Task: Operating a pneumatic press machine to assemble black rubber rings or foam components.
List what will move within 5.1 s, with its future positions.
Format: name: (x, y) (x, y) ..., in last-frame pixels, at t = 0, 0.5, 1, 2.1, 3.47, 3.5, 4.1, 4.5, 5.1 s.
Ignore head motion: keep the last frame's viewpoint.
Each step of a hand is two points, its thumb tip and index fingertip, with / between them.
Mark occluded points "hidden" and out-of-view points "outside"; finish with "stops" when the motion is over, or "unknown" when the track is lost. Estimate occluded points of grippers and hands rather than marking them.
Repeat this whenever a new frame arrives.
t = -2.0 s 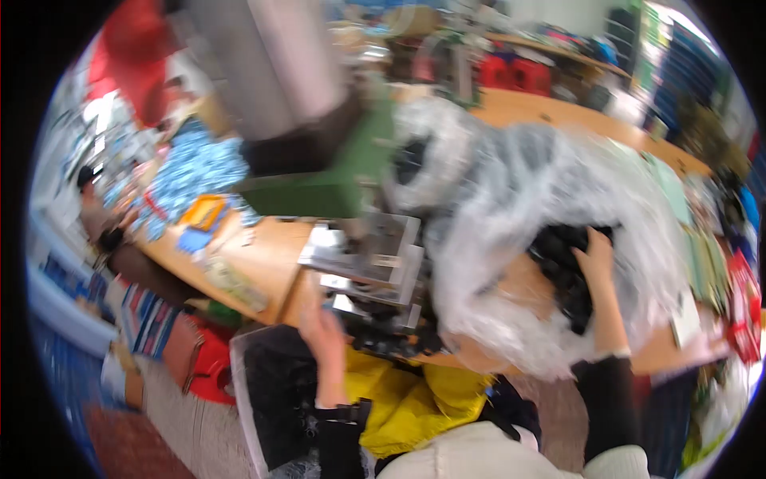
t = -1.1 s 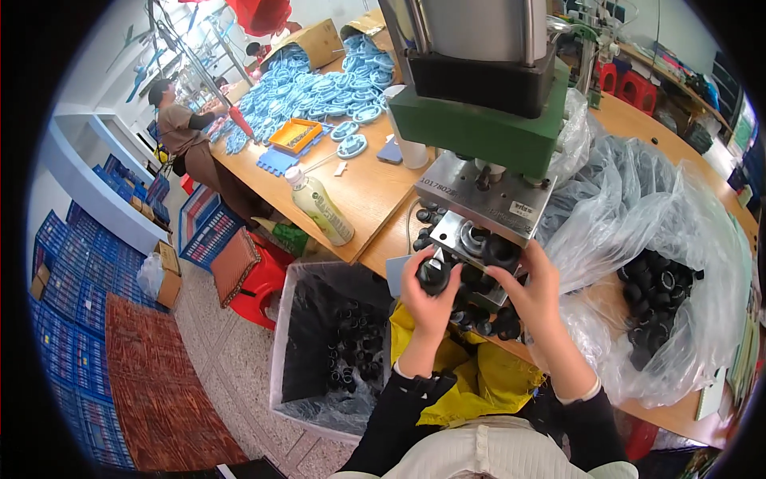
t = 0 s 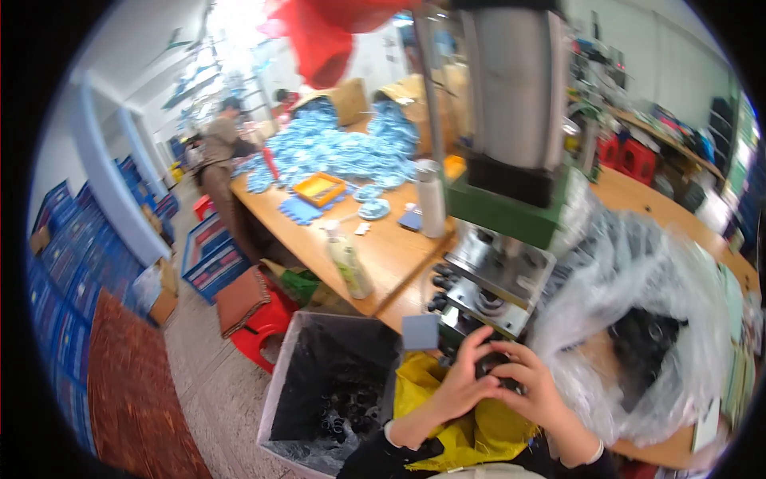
black rubber ring: (491, 301) (491, 301) hidden (365, 361) hidden hidden hidden hidden hidden
black rubber ring: hidden hidden hidden (540, 355) (483, 292) (479, 293) hidden hidden hidden
left hand: (497, 380)/(482, 328) (419, 358)/(419, 347) (475, 312)/(453, 278) (369, 353)/(340, 353) (506, 294)/(493, 276) (506, 292)/(492, 276) (352, 350)/(322, 346) (422, 319)/(421, 309) (509, 311)/(498, 287)
right hand: (489, 396)/(493, 372) (559, 213)/(592, 188) (640, 330)/(651, 322) (536, 376)/(551, 340) (581, 333)/(585, 319) (582, 335)/(587, 320) (485, 320)/(496, 295) (505, 339)/(516, 319) (599, 354)/(608, 346)

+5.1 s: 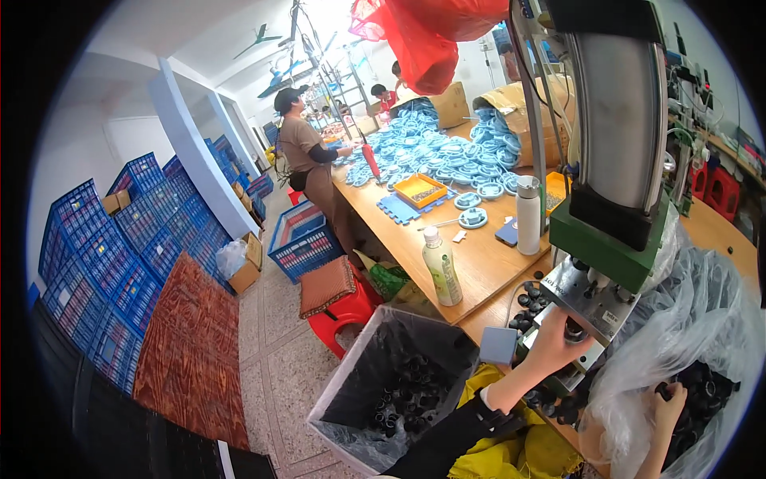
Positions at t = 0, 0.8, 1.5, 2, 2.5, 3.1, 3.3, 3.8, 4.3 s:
black rubber ring: (664, 392) (567, 330) (577, 322) (583, 317) hidden hidden hidden hidden hidden
black rubber ring: hidden hidden (663, 402) (654, 415) (571, 328) (569, 324) (569, 323) (568, 319) (574, 317)
left hand: (588, 337)/(582, 311) (397, 365)/(366, 359) (500, 328)/(501, 320) (596, 316)/(590, 300) (414, 368)/(389, 360) (493, 325)/(493, 316) (505, 318)/(503, 301) (594, 314)/(585, 296) (596, 314)/(588, 298)
right hand: (659, 398)/(669, 391) (560, 333)/(575, 315) (662, 411)/(668, 392) (642, 429)/(666, 401) (559, 334)/(577, 320) (667, 422)/(687, 408) (671, 430)/(692, 408) (650, 426)/(670, 416) (654, 402)/(672, 382)

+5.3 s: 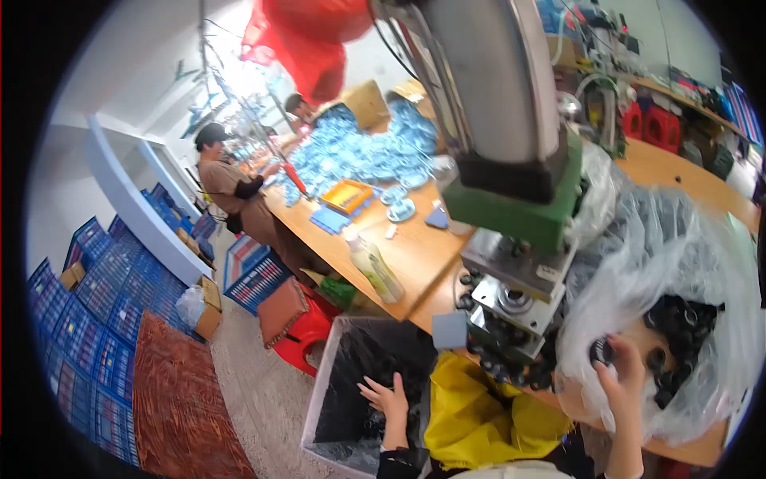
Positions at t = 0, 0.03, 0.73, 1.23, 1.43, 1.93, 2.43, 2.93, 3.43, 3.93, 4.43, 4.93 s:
black rubber ring: (602, 351) (592, 351) (516, 299) (500, 303) (495, 305) (478, 315) hidden hidden hidden hidden hidden hidden
black rubber ring: (656, 358) (656, 358) (656, 358) (647, 357) (643, 348) (533, 311) (505, 302) (506, 300) (506, 299) hidden hidden hidden
black rubber ring: hidden hidden hidden hidden hidden hidden hidden hidden (593, 348) (515, 302) (506, 298) (497, 294)
black rubber ring: hidden hidden hidden hidden hidden hidden hidden hidden hidden hidden (662, 314) (658, 345)
left hand: (400, 373)/(368, 373) (396, 374)/(366, 376) (461, 321)/(458, 310) (464, 316)/(456, 296) (509, 301)/(489, 270) (493, 310)/(476, 296) (445, 321)/(443, 307) (454, 315)/(447, 297) (523, 298)/(507, 280) (388, 364)/(360, 363) (444, 316)/(440, 304) (520, 288)/(503, 264)
right hand: (598, 366)/(610, 343) (589, 365)/(602, 340) (505, 318)/(522, 286) (640, 367)/(649, 340) (637, 358)/(645, 337) (525, 329)/(543, 296) (520, 334)/(533, 306) (647, 309)/(649, 297) (587, 370)/(603, 331) (507, 308)/(513, 293) (657, 320)/(672, 300) (649, 360)/(663, 331)

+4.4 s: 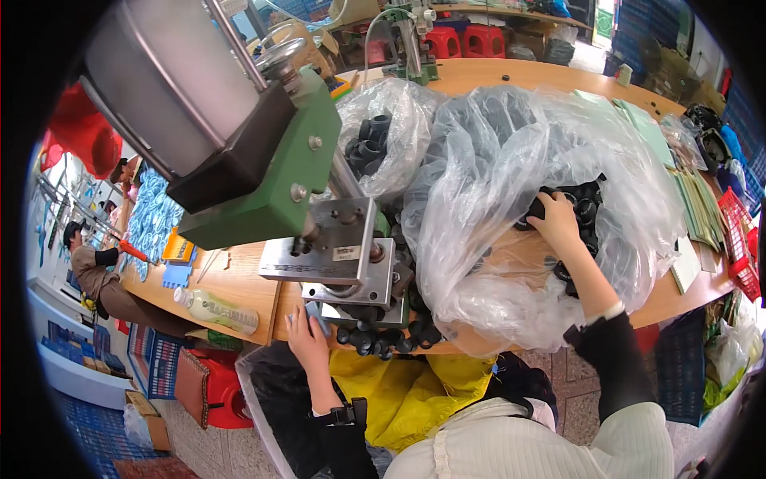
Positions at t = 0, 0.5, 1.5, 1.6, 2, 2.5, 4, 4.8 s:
black rubber ring: (536, 210) (545, 243) (331, 291) (330, 291) (327, 289) (303, 375) hidden hidden
black rubber ring: hidden hidden hidden (538, 219) (540, 234) (360, 283) (337, 271) hidden
black rubber ring: hidden hidden hidden hidden hidden hidden (542, 248) (358, 271)
left hand: (310, 318)/(301, 308) (354, 262)/(326, 247) (304, 320)/(299, 310) (314, 313)/(308, 302) (347, 276)/(321, 255) (311, 363)/(283, 370) (359, 255)/(331, 240) (304, 335)/(280, 327)
right hand: (532, 220)/(541, 195) (538, 269)/(540, 233) (504, 249)/(507, 228) (542, 227)/(542, 210) (530, 251)/(547, 217) (360, 307)/(362, 267) (537, 265)/(542, 254) (352, 301)/(352, 259)

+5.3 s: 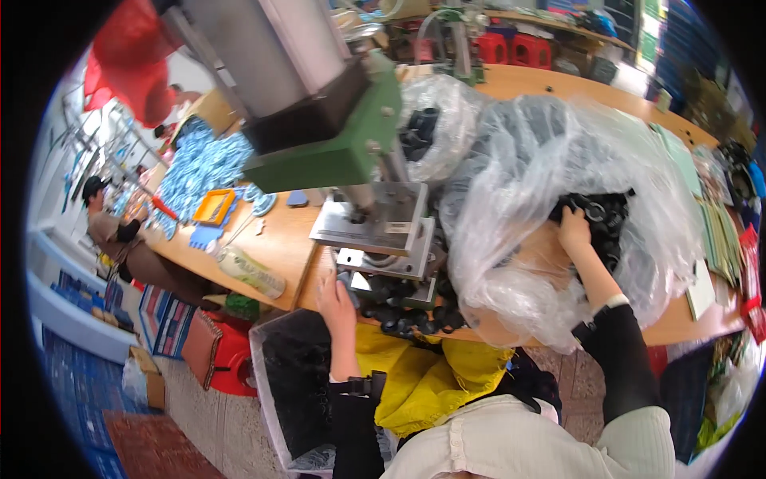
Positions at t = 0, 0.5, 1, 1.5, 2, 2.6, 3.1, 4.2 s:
black rubber ring: (379, 255) (387, 241) hidden hidden hidden hidden hidden hidden
black rubber ring: hidden (548, 249) (393, 249) (382, 255) (365, 254) hidden hidden hidden
black rubber ring: hidden hidden hidden (559, 211) (555, 235) (407, 258) (381, 261) (315, 362)
left hand: (339, 284)/(334, 272) (401, 231)/(379, 222) (311, 364)/(283, 375) (346, 286)/(341, 275) (385, 236)/(360, 227) (302, 354)/(276, 368) (344, 289)/(335, 278) (326, 354)/(290, 362)
right hand: (563, 222)/(566, 213) (544, 264)/(542, 237) (378, 260)/(387, 233) (553, 217)/(564, 204) (552, 235)/(552, 222) (381, 264)/(384, 238) (469, 284)/(476, 249) (385, 271)/(391, 236)

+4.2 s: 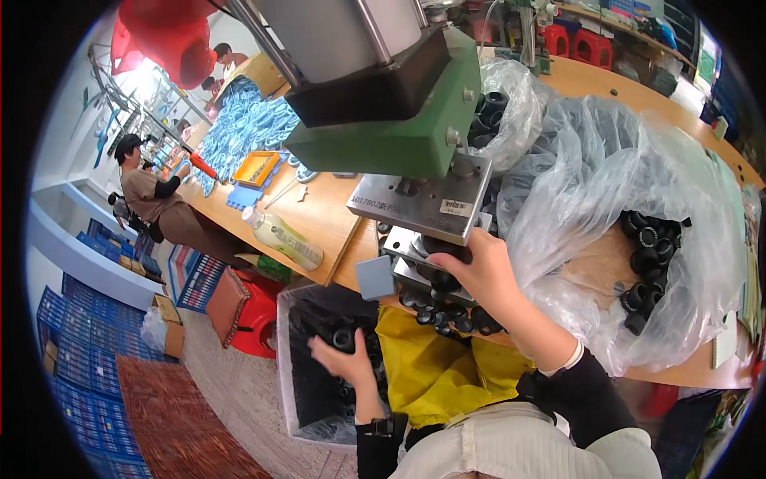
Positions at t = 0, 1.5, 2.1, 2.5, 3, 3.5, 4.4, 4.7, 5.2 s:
black rubber ring: (445, 248) (385, 284) hidden hidden hidden hidden hidden hidden hidden
black rubber ring: hidden (475, 253) (443, 235) (444, 236) (444, 238) hidden hidden hidden hidden
pale green drink bottle: (286, 241) (286, 241) (286, 241) (286, 241) (302, 205) hidden hidden hidden hidden
left hand: (356, 332)/(317, 336) (397, 275)/(373, 268) (398, 267)/(393, 252) (428, 315)/(416, 298) (330, 217)/(298, 218) (510, 365)/(517, 342) (595, 354)/(624, 317) (596, 360)/(624, 322) (591, 354)/(619, 316)
right hand: (435, 261)/(447, 225) (464, 282)/(480, 241) (446, 273)/(460, 222) (667, 237)/(713, 210) (700, 275)/(739, 268) (693, 188)/(696, 179) (691, 222)/(726, 169) (698, 318)/(707, 311) (685, 273)/(732, 250)

